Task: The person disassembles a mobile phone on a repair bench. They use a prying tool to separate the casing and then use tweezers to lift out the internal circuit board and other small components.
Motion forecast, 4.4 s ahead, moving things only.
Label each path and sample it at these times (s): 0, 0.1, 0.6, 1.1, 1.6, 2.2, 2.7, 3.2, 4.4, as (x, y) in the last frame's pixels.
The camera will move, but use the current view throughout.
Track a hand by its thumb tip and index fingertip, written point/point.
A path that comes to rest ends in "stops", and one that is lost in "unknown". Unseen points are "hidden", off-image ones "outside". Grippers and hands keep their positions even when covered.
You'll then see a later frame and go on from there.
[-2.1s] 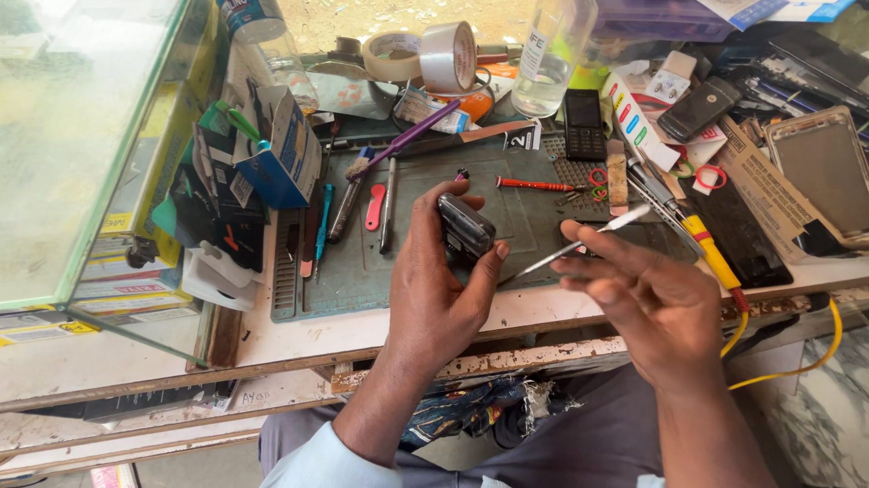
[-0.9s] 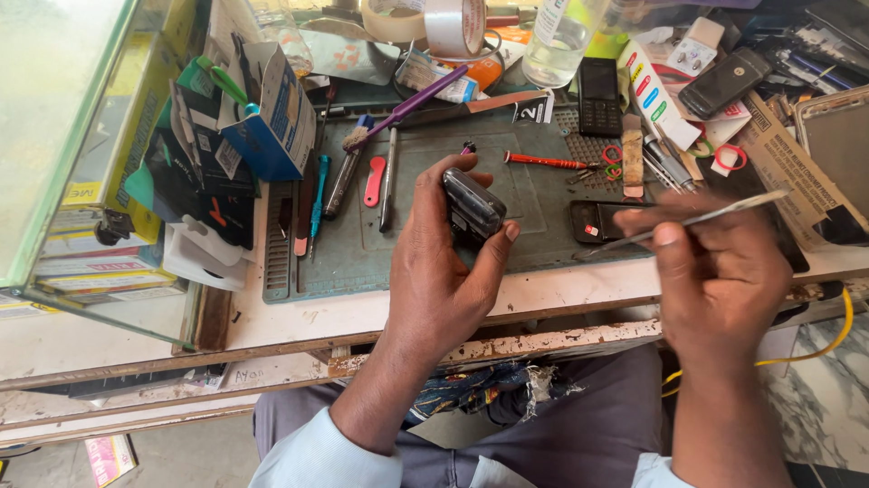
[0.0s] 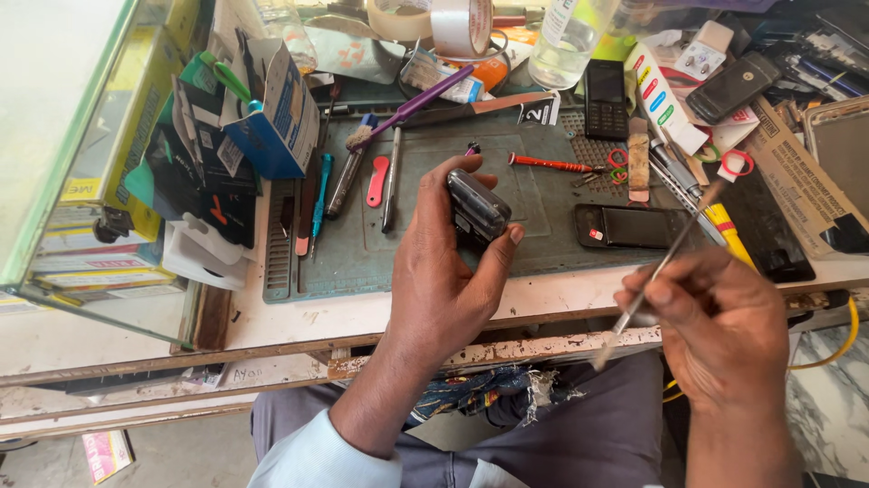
black mobile phone: (477, 207) (477, 208) (465, 205) (516, 202) (546, 215) (548, 211) (550, 223) (527, 235) (521, 249)
metal prying tool: (660, 271) (678, 249) (609, 288) (597, 254) (607, 262) (603, 261) (618, 266) (590, 271) (594, 290)
left hand: (515, 229)/(472, 157) (515, 229)/(473, 157) (516, 224)/(466, 153) (529, 229)/(509, 151) (551, 249)/(530, 189) (555, 248)/(529, 186) (554, 256)/(533, 199) (513, 272)/(546, 193) (497, 284)/(551, 215)
right hand: (659, 291)/(673, 268) (666, 280)/(691, 246) (553, 256)/(551, 222) (576, 245)/(580, 217) (576, 234)/(573, 246) (583, 240)/(582, 233) (592, 241)/(594, 224) (571, 271)/(563, 274) (561, 282)/(552, 287)

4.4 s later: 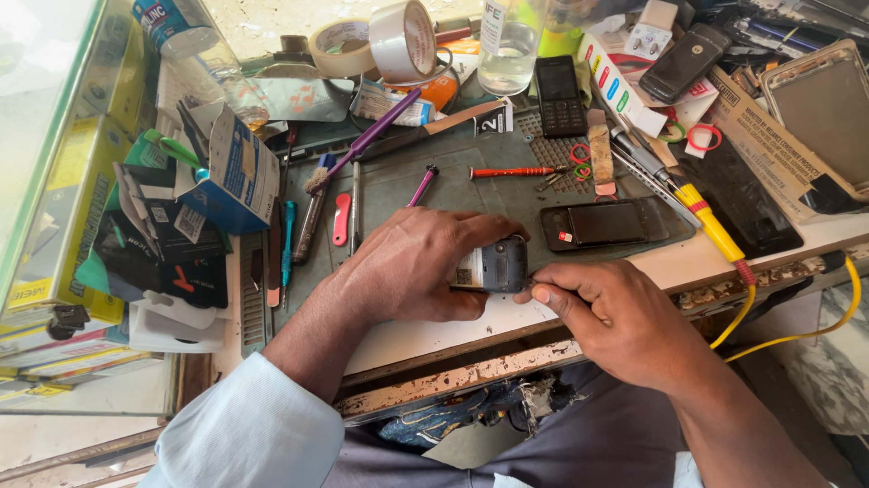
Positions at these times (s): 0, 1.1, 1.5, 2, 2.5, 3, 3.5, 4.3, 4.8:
black mobile phone: (486, 267) (485, 265) (483, 264) (468, 252) (457, 250) (454, 253) (457, 256) (451, 223) (451, 199)
metal prying tool: (570, 294) (567, 294) (551, 276) (529, 252) (600, 237) (627, 236) (612, 254) (544, 281) (503, 297)
left hand: (467, 306)/(511, 228) (469, 304)/(512, 227) (469, 301)/(511, 229) (480, 289)/(504, 229) (472, 265)/(503, 232) (471, 268)/(503, 235) (480, 283)/(497, 234) (472, 200)/(478, 178) (461, 160)/(440, 151)
right hand: (535, 291)/(530, 297) (541, 290)/(536, 280) (545, 289)/(539, 273) (539, 270)/(529, 245) (524, 246)/(534, 241) (535, 244)/(538, 240) (519, 259)/(541, 262) (526, 266)/(500, 234) (476, 290)/(473, 275)

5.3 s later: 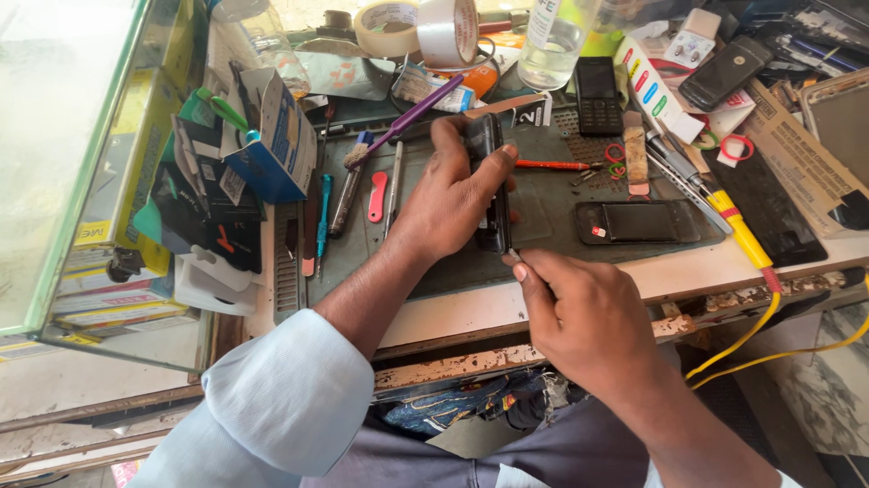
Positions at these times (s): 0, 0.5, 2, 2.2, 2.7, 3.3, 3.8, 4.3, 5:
black mobile phone: (494, 187) (478, 161) (519, 204) (519, 215) (530, 238) (528, 246) (513, 221) (508, 233) (507, 248)
metal prying tool: (539, 281) (526, 240) (615, 284) (615, 285) (605, 252) (640, 266) (641, 271) (628, 267) (665, 250)
left hand: (512, 146)/(475, 132) (502, 134)/(455, 101) (498, 203)/(442, 202) (514, 241)/(475, 167) (510, 271)/(552, 206) (508, 278)/(552, 215) (521, 252)/(537, 213) (539, 311)/(529, 226) (532, 317)/(522, 242)
right hand: (519, 268)/(516, 263) (519, 243)/(507, 266) (577, 232)/(563, 219) (573, 229)/(561, 220) (611, 233)/(574, 223) (604, 254)/(587, 218) (589, 253)/(585, 225) (575, 246)/(574, 225) (594, 267)/(566, 230)

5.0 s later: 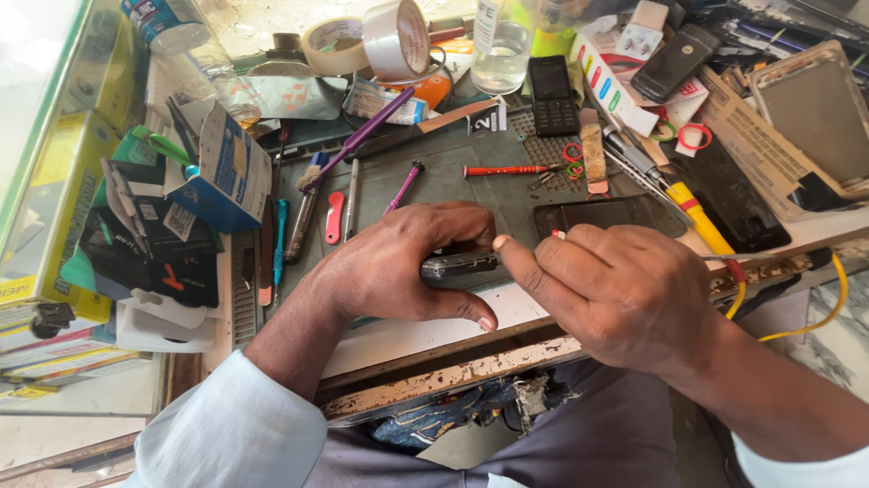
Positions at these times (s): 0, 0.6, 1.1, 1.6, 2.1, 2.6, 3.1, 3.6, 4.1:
black mobile phone: (458, 263) (459, 265) (460, 258) (468, 255) (475, 264) (495, 281) (491, 275) (472, 258) (458, 258)
metal prying tool: (611, 253) (611, 260) (604, 250) (613, 256) (646, 238) (642, 276) (650, 276) (651, 247) (616, 226)
left hand: (487, 331)/(473, 255) (489, 335)/(476, 254) (493, 338)/(472, 253) (498, 332)/(473, 250) (503, 329)/(484, 253) (519, 297)/(492, 256) (520, 316)/(496, 251) (511, 292)/(464, 248) (494, 306)/(463, 255)
right hand: (546, 276)/(511, 241) (540, 279)/(509, 243) (529, 267)/(508, 243) (547, 269)/(520, 236) (552, 269)/(528, 240) (545, 294)/(560, 286) (551, 290)/(542, 264) (548, 254)/(529, 231) (523, 256)/(494, 230)

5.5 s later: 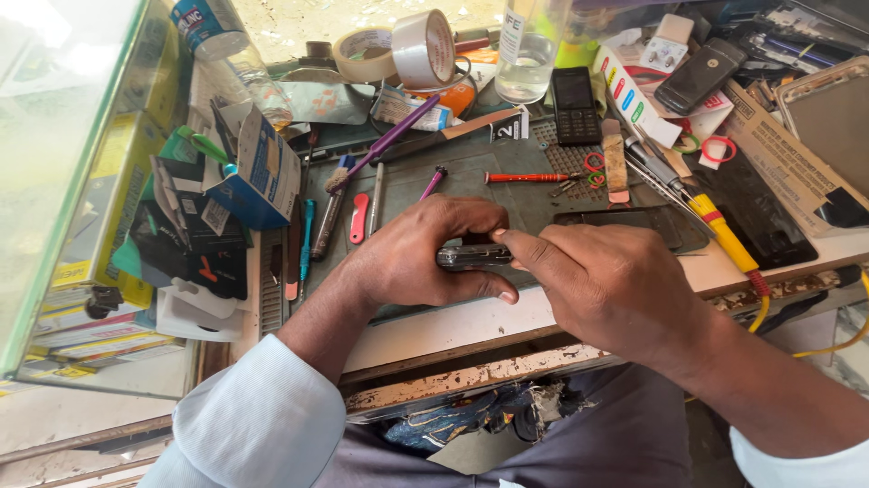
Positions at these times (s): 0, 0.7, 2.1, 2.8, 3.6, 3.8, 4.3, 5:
black mobile phone: (474, 255) (474, 267) (498, 247) (477, 227) (468, 211) (476, 209) stops
metal prying tool: hidden (632, 224) (588, 277) (596, 266) (514, 275) (519, 272) (507, 274) (509, 267)
left hand: (513, 310)/(479, 250) (505, 327)/(485, 264) (516, 340)/(496, 223) (502, 257)/(484, 213) (493, 220)/(460, 171) (499, 220)/(468, 195) (498, 219)/(464, 200) (499, 218)/(473, 192)
right hand: (538, 266)/(510, 238) (549, 264)/(522, 249) (534, 262)/(543, 245) (547, 271)/(579, 231) (488, 274)/(491, 256) (496, 273)/(497, 269) (499, 269)/(495, 259) (489, 277)/(488, 283)

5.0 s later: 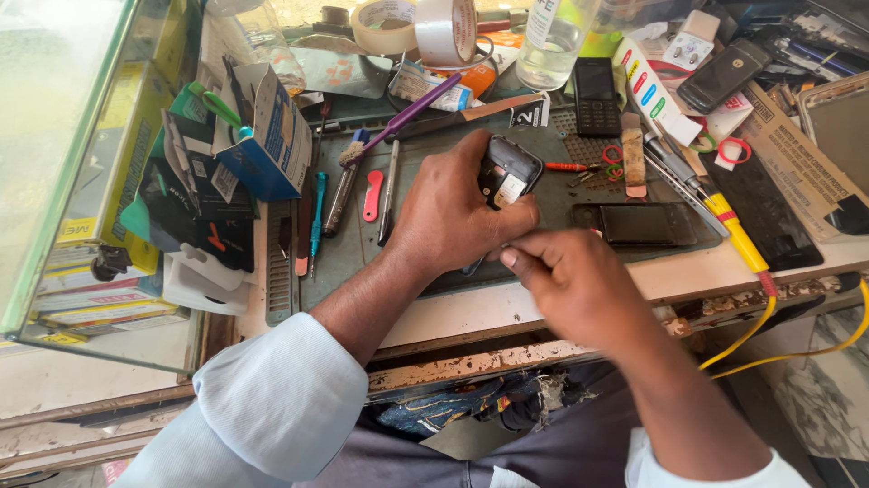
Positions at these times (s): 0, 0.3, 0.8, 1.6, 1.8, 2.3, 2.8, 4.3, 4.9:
black mobile phone: (502, 187) (499, 187) (490, 180) (486, 172) (477, 169) (492, 175) (514, 233) (495, 236) (495, 240)
metal prying tool: (524, 255) (510, 257) (521, 265) (499, 263) (522, 266) (584, 274) (643, 166) (553, 147) (553, 147)
left hand: (525, 202)/(497, 175) (523, 204)/(492, 180) (519, 181)/(494, 152) (516, 170)/(488, 145) (506, 169)/(475, 152) (508, 200)/(473, 136) (520, 267)/(529, 203) (451, 149)/(434, 141) (432, 146)/(444, 149)
right hand: (504, 264)/(501, 270) (506, 259)/(503, 249) (500, 261)/(508, 268) (498, 268)/(489, 261) (504, 266)/(489, 253) (568, 262)/(552, 236) (625, 178)/(614, 150) (533, 263)/(512, 205) (547, 180)/(539, 166)

